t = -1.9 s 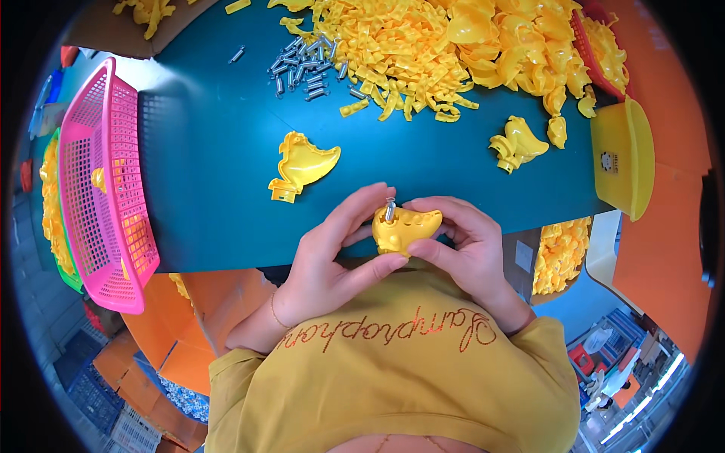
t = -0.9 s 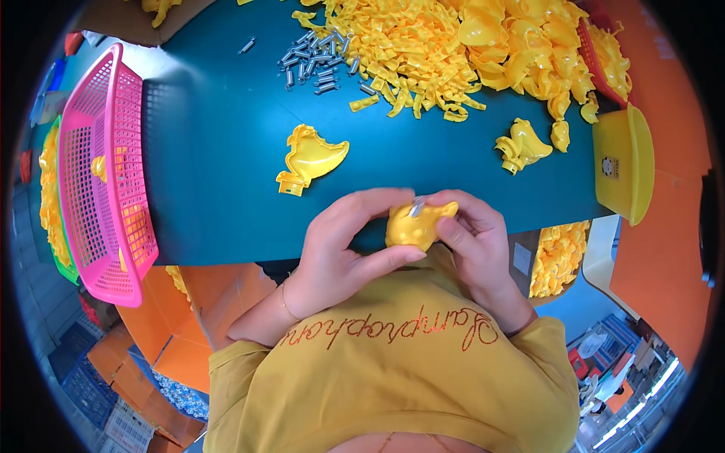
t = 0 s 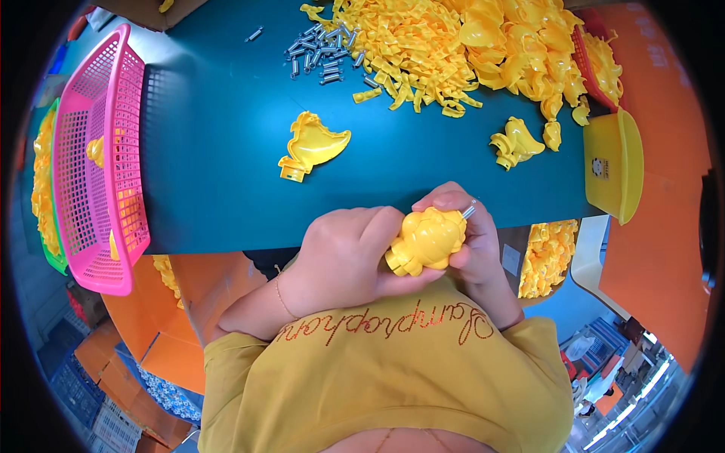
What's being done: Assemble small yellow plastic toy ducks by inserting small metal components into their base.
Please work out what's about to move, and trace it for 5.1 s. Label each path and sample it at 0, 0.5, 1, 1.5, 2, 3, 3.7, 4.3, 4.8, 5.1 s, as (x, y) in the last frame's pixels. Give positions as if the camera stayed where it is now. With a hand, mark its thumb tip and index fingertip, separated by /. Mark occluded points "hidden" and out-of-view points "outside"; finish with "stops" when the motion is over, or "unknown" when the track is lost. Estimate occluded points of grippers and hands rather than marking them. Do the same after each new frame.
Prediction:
assembled yellow toy with metal pin: (428, 240) (431, 251) (424, 216) (418, 208) (415, 219) (396, 229) (371, 232) (83, 207) stops
yellow hollow toy shell half: (313, 145) (313, 145) (313, 145) (313, 145) (313, 145) (313, 145) (313, 145) (313, 145) (353, 173) (385, 200)
small curved yellow plastic strip: (453, 112) (453, 112) (453, 112) (453, 112) (453, 112) (453, 112) (453, 112) (449, 109) (449, 112) (392, 184)
left hand: (432, 267)/(395, 234) (423, 271)/(384, 255) (404, 240)/(422, 191) (402, 238)/(410, 186) (406, 238)/(414, 200) (401, 258)/(401, 206) (370, 263)/(352, 217) (97, 212)/(75, 200) (355, 217)/(350, 192) (396, 245)/(394, 217)
right hand: (450, 275)/(425, 205) (475, 278)/(440, 218) (402, 240)/(409, 214) (424, 231)/(430, 194) (422, 232)/(430, 209) (399, 260)/(411, 199) (413, 248)/(416, 203) (453, 122)/(455, 111) (456, 122)/(458, 116) (406, 190)/(405, 180)

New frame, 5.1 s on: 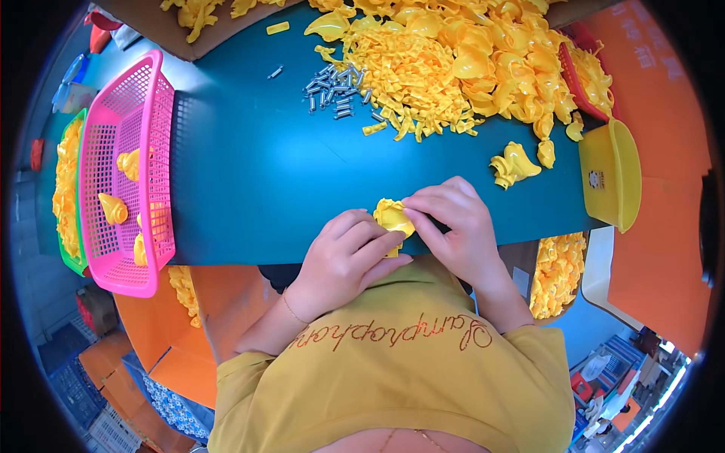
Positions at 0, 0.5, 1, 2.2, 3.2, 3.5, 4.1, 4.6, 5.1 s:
small metal pin: hidden hidden hidden (354, 123) (390, 192) hidden hidden hidden hidden
left hand: (404, 262)/(402, 236) (405, 264)/(401, 238) (402, 263)/(395, 219) (398, 260)/(391, 183) (400, 264)/(388, 182) (399, 262)/(392, 187) stops
right hand: (412, 212)/(411, 202) (413, 215)/(411, 206) (432, 233)/(404, 205) (363, 124)/(360, 113) (406, 216)/(392, 204) (384, 218)/(386, 206) (545, 169)/(547, 159) (549, 149)/(560, 143) (543, 160)/(552, 142)

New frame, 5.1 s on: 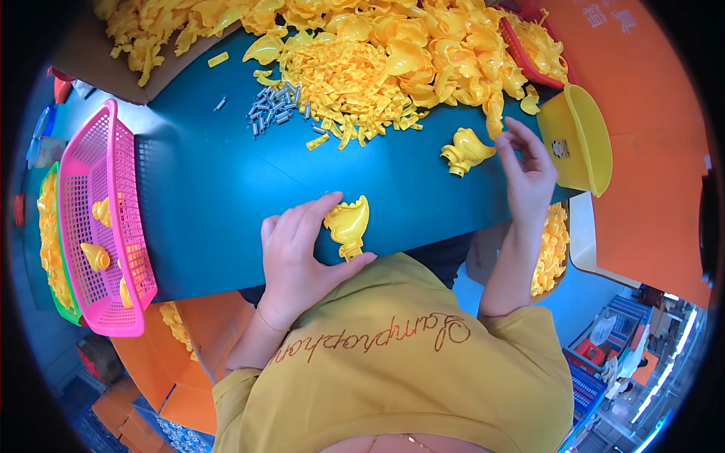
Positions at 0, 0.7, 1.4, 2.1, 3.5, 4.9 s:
yellow hollow toy shell half: (348, 224) (351, 223) (357, 223) (358, 223) (354, 228) (359, 234)
yellow outer toy shell half: (468, 149) (468, 149) (468, 149) (468, 149) (461, 149) (352, 229)
yellow oval belly piece: (495, 129) (379, 215) (347, 222) (345, 224) (342, 228) hidden
right hand: (498, 141)/(504, 120) (395, 227)/(391, 215) (362, 238)/(363, 228) (351, 248)/(356, 238) (458, 165)/(481, 133) (374, 264)/(362, 213)

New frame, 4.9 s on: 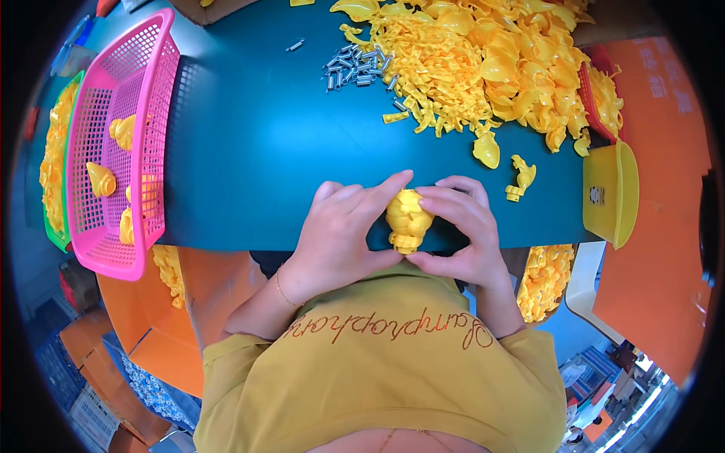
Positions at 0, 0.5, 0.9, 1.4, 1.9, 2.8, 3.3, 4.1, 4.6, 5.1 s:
yellow hollow toy shell half: (408, 222) (409, 221) (410, 221) (412, 219) (409, 217) (423, 228) (406, 222) (401, 216) (367, 194) (122, 189)
yellow outer toy shell half: (409, 216) (408, 217) (409, 216) (410, 215) (408, 213) (425, 230) (408, 223) (403, 217) (369, 194) (122, 189)
small metal pin: hidden hidden hidden hidden hidden (382, 219) (439, 231) (432, 226) (404, 215) hidden
left hand: (393, 248)/(412, 174) (393, 248)/(412, 174) (394, 247)/(411, 173) (401, 246)/(414, 170) (403, 249)/(413, 172) (410, 260)/(417, 201) (405, 241)/(406, 200) (390, 229)/(396, 204) (355, 218)/(351, 195) (106, 201)/(97, 184)
right hand: (411, 256)/(421, 202) (412, 254)/(419, 203) (413, 253)/(418, 202) (426, 246)/(418, 195) (420, 246)/(420, 196) (413, 261)/(440, 206) (404, 244)/(406, 197) (411, 237)/(415, 206) (409, 230)/(412, 201) (482, 171)/(485, 151)

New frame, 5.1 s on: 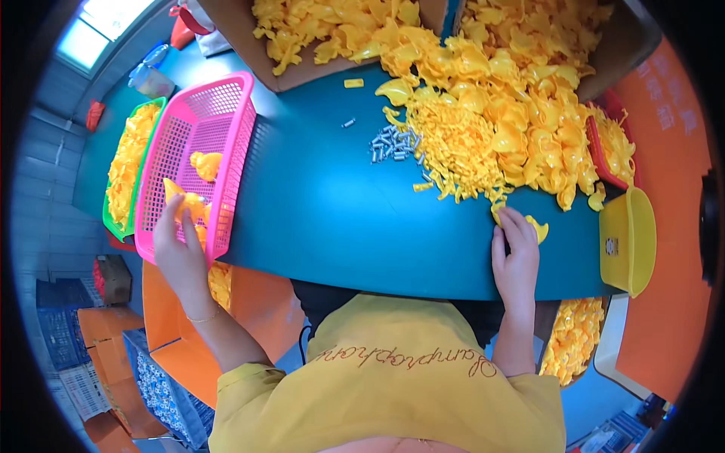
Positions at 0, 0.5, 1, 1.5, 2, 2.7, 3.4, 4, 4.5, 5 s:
yellow hollow toy shell half: (195, 207) (194, 186) stops
yellow outer toy shell half: (195, 207) (194, 186) stops
yellow oval belly piece: (498, 212) (478, 239) (469, 238) (466, 241) (467, 240) (464, 240) (461, 251) (461, 245) stops
bunch of yellow plastic shells: hidden hidden hidden hidden hidden hidden hidden hidden (335, 8) (342, 26)
left hand: (182, 211)/(177, 196) (350, 99)/(348, 83) (477, 96)/(466, 93) (619, 154)/(614, 124) outside (452, 106)/(450, 98) (627, 143)/(629, 142) (524, 97)/(526, 79) outside (318, 20)/(307, 7)
right hand: (498, 231)/(500, 214) (469, 245)/(482, 243) (454, 247)/(467, 243) (452, 253)/(464, 249) (456, 251)/(468, 249) (455, 251)/(467, 247) (449, 258)/(457, 247) (450, 256)/(463, 251) (454, 255)/(466, 250) (455, 251)/(466, 247)

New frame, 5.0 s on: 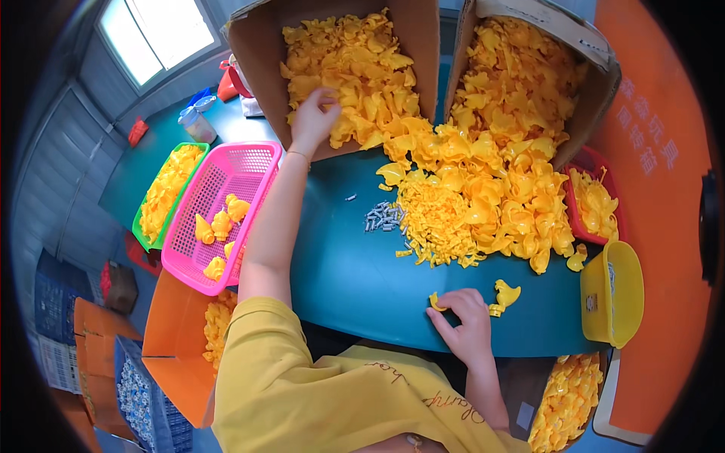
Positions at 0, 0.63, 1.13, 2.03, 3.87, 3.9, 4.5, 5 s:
yellow oval belly piece: (436, 302) (436, 303) (437, 304) (437, 304) (431, 306) (432, 307) (409, 312) (396, 306)
yellow hollow toy shell half: hidden (359, 155) (358, 204) (358, 203) (394, 310) (394, 309) (398, 315) (400, 315)
bunch of yellow plastic shells: (357, 111) (369, 134) (366, 172) stops
left hand: (336, 105)/(329, 92) (350, 117)/(344, 113) (331, 165)/(331, 157) (354, 210)/(357, 192) (385, 308)/(380, 283) (385, 318)/(383, 284) (391, 338)/(393, 293) (394, 335)/(393, 294)
right hand: (431, 312)/(440, 308) (432, 312)/(442, 309) (431, 313)/(441, 309) (438, 312)/(442, 306) (432, 319)/(434, 308) (433, 319)/(434, 308) (410, 326)/(413, 308) (396, 321)/(398, 304)

